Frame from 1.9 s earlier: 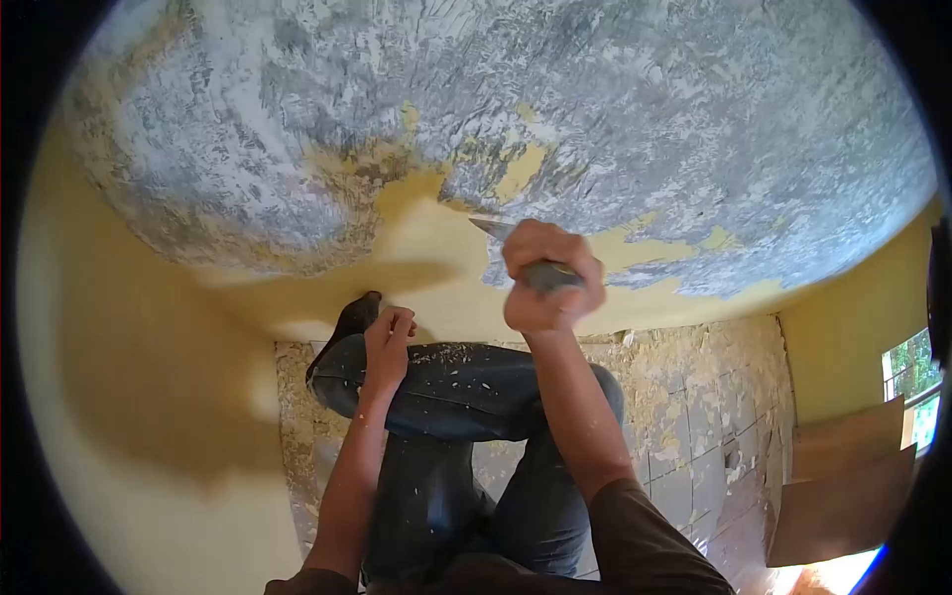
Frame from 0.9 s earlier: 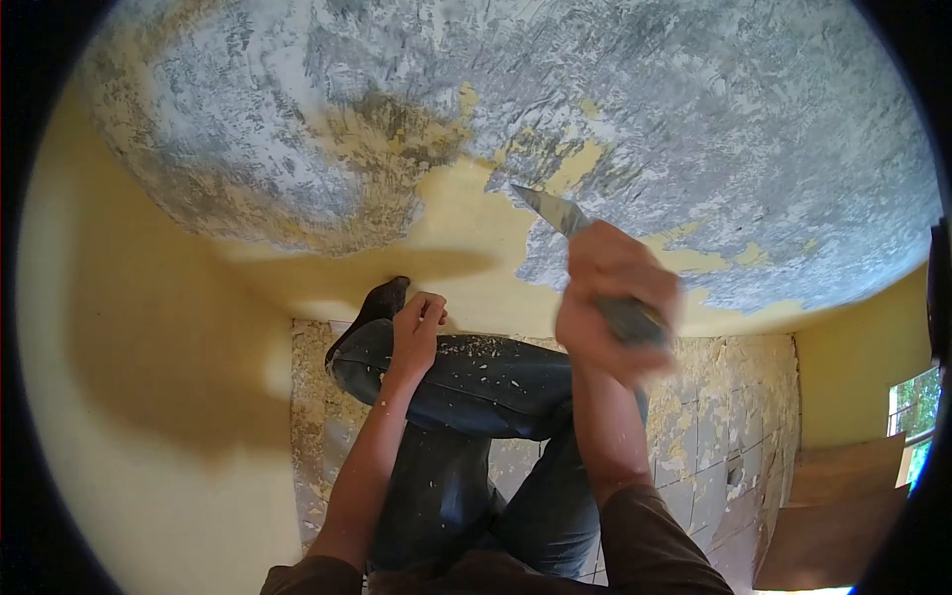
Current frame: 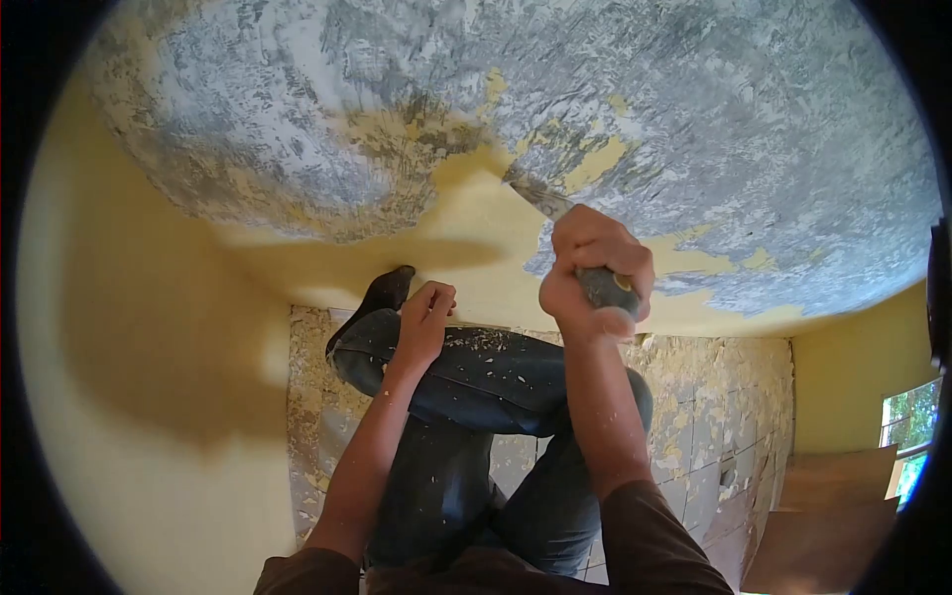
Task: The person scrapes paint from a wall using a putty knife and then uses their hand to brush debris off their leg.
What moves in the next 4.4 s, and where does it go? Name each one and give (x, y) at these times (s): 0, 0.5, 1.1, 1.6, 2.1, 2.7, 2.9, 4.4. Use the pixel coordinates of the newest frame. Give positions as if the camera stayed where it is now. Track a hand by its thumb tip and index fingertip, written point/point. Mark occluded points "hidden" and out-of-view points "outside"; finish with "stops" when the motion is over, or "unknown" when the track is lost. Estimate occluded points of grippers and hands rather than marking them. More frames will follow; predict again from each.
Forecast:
putty knife with dark handle: (562, 213) (531, 217) (523, 204) (502, 221) (488, 216) (532, 223) (538, 219) (507, 223)
right hand: (624, 351)/(580, 241) (607, 379)/(554, 254) (602, 336)/(551, 234) (566, 258)/(533, 215) (544, 288)/(522, 230) (699, 253)/(616, 241) (611, 267)/(570, 249) (580, 254)/(545, 259)

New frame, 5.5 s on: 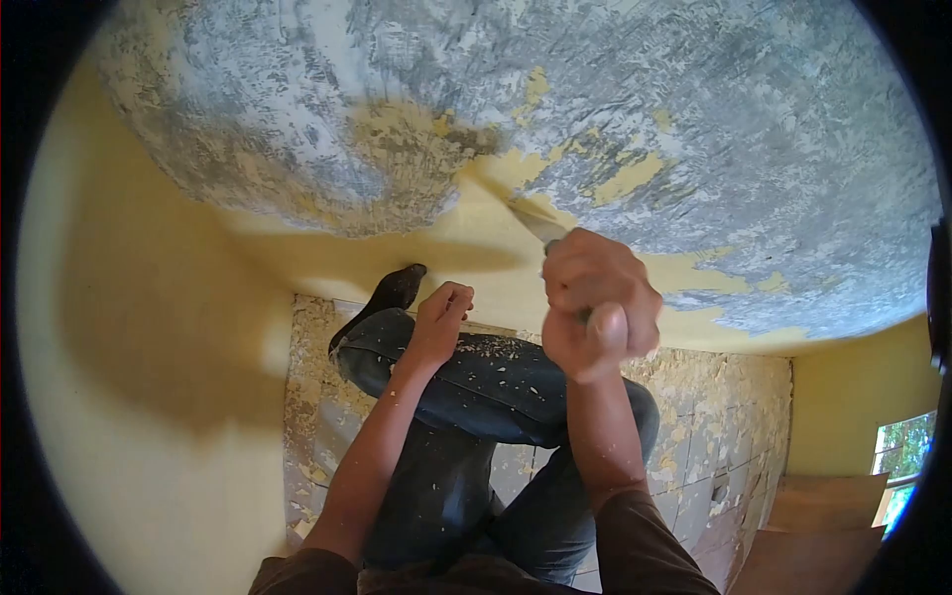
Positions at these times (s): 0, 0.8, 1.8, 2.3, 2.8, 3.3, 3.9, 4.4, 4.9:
putty knife with dark handle: (552, 239) (557, 240) (519, 244) (593, 254) (629, 248) (572, 244) (626, 263) (598, 237) (601, 242)
right hand: (600, 294)/(573, 295) (584, 321)/(565, 318) (528, 309)/(517, 308) (686, 366)/(637, 345) (729, 333)/(668, 312) (634, 246)/(614, 259) (738, 376)/(677, 366) (680, 320)/(627, 284) (690, 310)/(631, 281)

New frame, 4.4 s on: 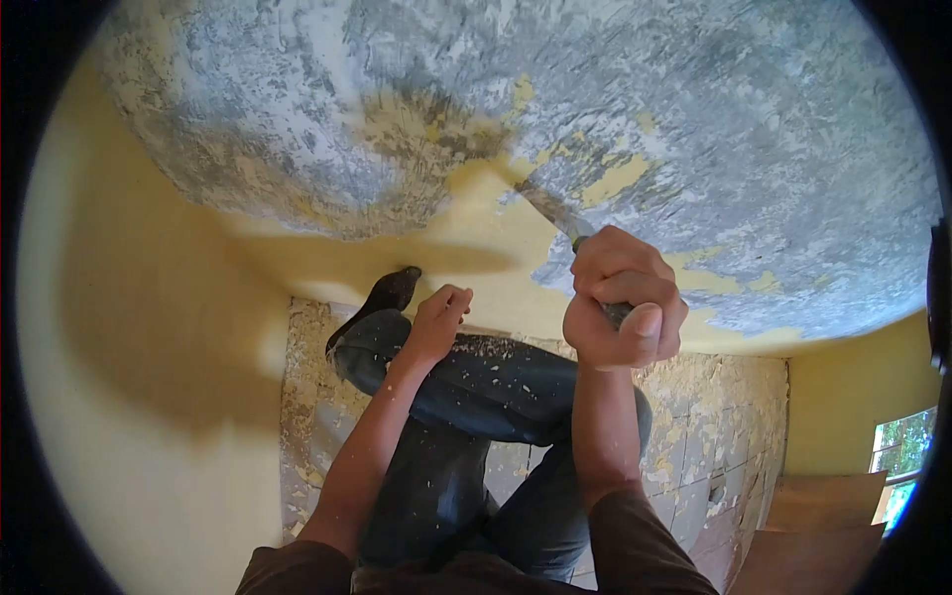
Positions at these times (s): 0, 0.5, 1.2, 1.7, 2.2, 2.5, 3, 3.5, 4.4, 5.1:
putty knife with dark handle: (579, 235) (582, 239) (549, 241) (541, 243) (536, 243) (553, 237) (563, 240) (590, 245) (617, 265) (585, 253)
right hand: (659, 312)/(608, 280) (668, 303)/(613, 277) (610, 257)/(572, 253) (597, 238)/(570, 250) (570, 238)/(564, 263) (579, 272)/(572, 268) (620, 294)/(593, 287) (668, 338)/(613, 295) (657, 368)/(627, 362) (616, 316)/(603, 326)

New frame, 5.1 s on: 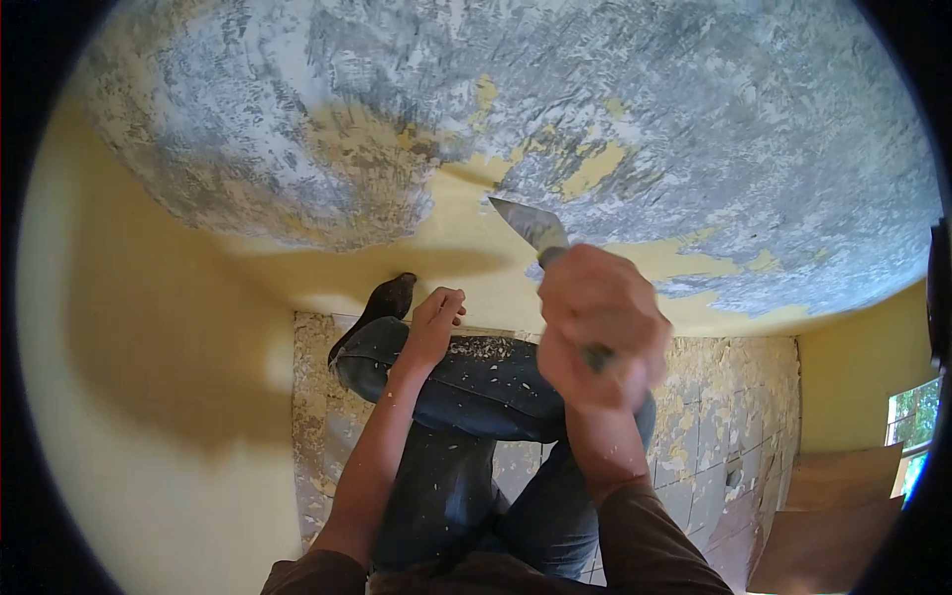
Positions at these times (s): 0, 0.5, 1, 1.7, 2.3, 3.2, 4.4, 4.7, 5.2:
putty knife with dark handle: (550, 247) (524, 255) (485, 244) (569, 251) (563, 257) (563, 242) (555, 245) (556, 243) (552, 250)
right hand: (586, 309)/(575, 320) (567, 350)/(548, 347) (497, 278)/(497, 272) (622, 334)/(606, 327) (600, 336)/(596, 328) (590, 301)/(584, 298) (607, 292)/(585, 293) (619, 353)/(580, 331) (603, 315)/(574, 305)

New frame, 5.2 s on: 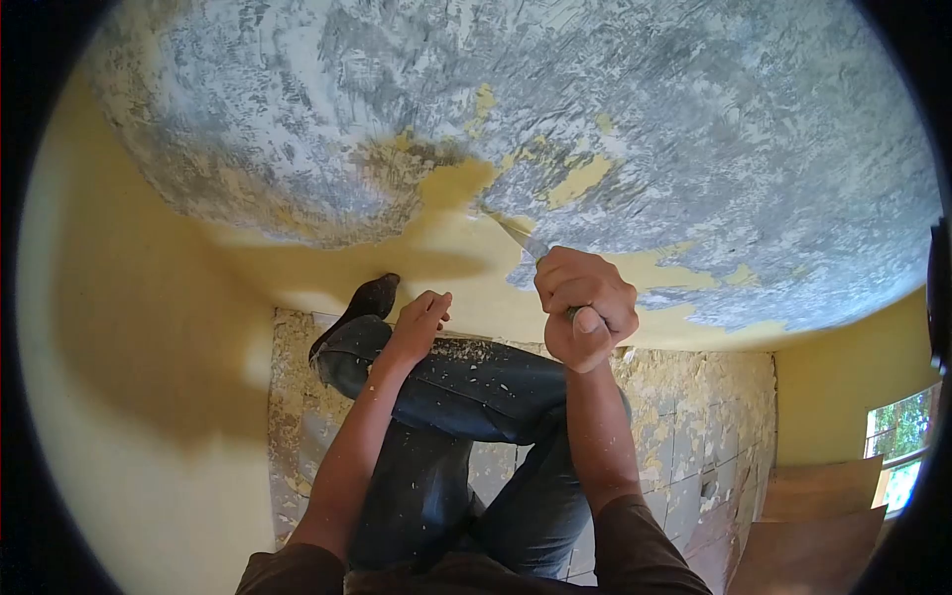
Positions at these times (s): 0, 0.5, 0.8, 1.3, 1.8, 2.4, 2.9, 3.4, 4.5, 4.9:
putty knife with dark handle: (538, 251) (524, 259) (532, 248) (514, 268) (510, 249) (531, 260) (506, 250) (486, 257) (480, 256) (495, 253)
right hand: (585, 312)/(557, 305) (552, 334)/(538, 334) (591, 314)/(559, 308) (534, 350)/(521, 343) (542, 323)/(528, 316) (587, 341)/(555, 327) (529, 303)/(527, 304) (506, 293)/(505, 296) (509, 295)/(506, 303) (487, 324)/(488, 316)

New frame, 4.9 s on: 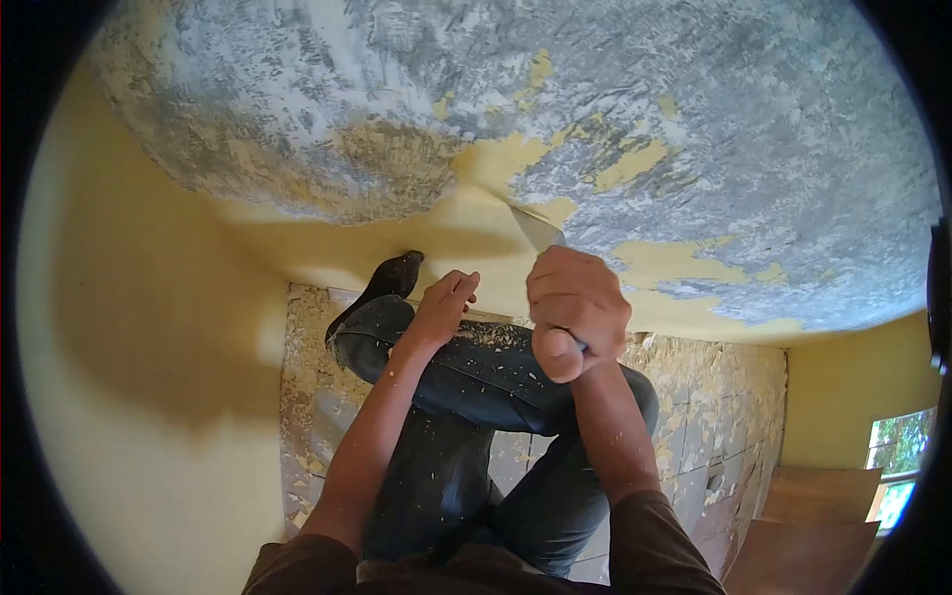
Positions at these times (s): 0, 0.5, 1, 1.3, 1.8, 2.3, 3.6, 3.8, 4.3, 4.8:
putty knife with dark handle: (550, 242) (567, 246) (570, 261) (565, 250) (566, 258) (547, 241) (539, 248) (529, 246) (528, 245) (525, 253)
right hand: (541, 325)/(538, 312) (568, 330)/(557, 320) (570, 314)/(569, 321) (582, 307)/(573, 309) (581, 303)/(577, 312) (548, 311)/(551, 309) (550, 294)/(550, 296) (546, 278)/(550, 280) (535, 283)/(539, 286) (525, 321)/(533, 319)

